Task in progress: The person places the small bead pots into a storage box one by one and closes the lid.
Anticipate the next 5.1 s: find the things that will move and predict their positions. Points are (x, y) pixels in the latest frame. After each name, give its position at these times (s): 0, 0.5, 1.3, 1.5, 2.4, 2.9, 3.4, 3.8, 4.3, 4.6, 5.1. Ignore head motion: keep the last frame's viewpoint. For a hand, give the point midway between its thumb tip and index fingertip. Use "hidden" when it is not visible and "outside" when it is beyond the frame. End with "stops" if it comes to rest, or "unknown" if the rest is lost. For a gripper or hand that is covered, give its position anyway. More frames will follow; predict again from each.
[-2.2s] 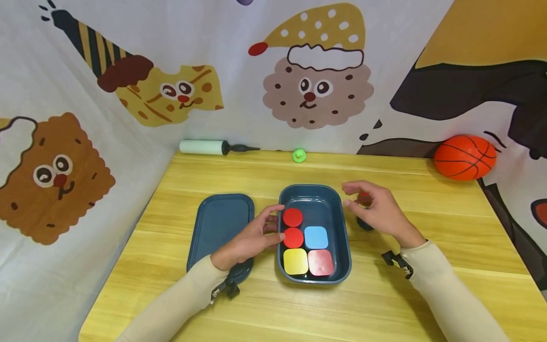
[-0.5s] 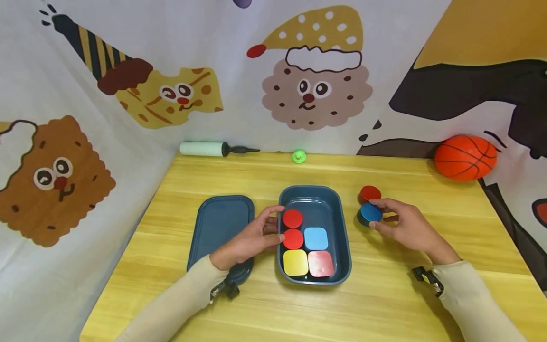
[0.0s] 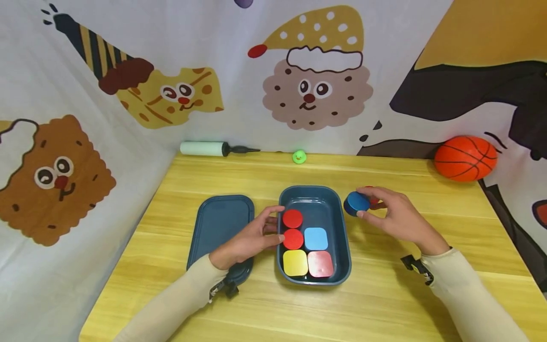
round blue bead pot: (356, 204) (333, 201) (312, 217) stops
round red bead pot: (370, 196) (370, 196) (370, 196) (370, 196) (370, 196) (370, 196) (370, 196) (370, 196) (370, 197) (369, 195) (357, 188)
right hand: (359, 204) (334, 202) (312, 218) (311, 219) (320, 206) (348, 185) (368, 185) (371, 191) (373, 196) (372, 194) (360, 185)

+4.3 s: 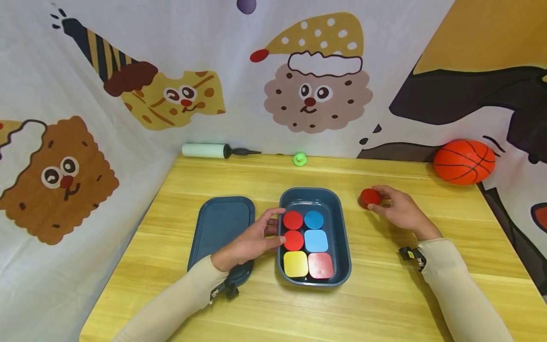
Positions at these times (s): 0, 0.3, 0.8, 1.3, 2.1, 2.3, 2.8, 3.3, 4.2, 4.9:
round red bead pot: (369, 199) (369, 197) (356, 190) (334, 187) (301, 198) (300, 200) stops
left hand: (287, 225) (287, 225) (287, 225) (286, 225) (287, 224) (287, 224) (287, 225) (287, 224) (263, 221) (214, 216)
right hand: (372, 198) (371, 196) (360, 187) (336, 186) (303, 200) (301, 202) (300, 207) (301, 205) (289, 205) (238, 210)

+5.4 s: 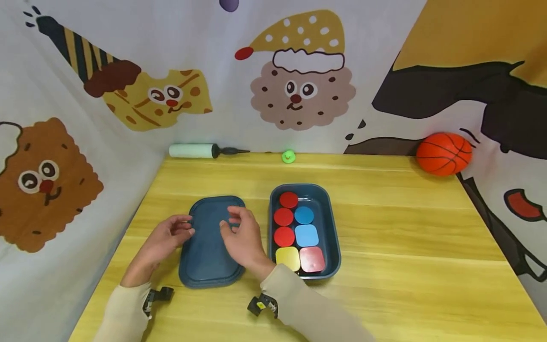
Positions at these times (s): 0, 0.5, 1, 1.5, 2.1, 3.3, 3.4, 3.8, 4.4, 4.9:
dark blue storage box lid: (213, 241) (213, 239) (209, 236) (204, 231) (215, 218) (283, 205) (286, 199) (299, 181) (299, 192) (303, 210)
left hand: (193, 224) (190, 224) (184, 225) (176, 220) (182, 217) (248, 210) (253, 209) (263, 201) (262, 189) (264, 187)
right hand: (225, 216) (239, 222) (239, 221) (238, 218) (250, 202) (317, 182) (322, 180) (337, 175) (341, 186) (338, 200)

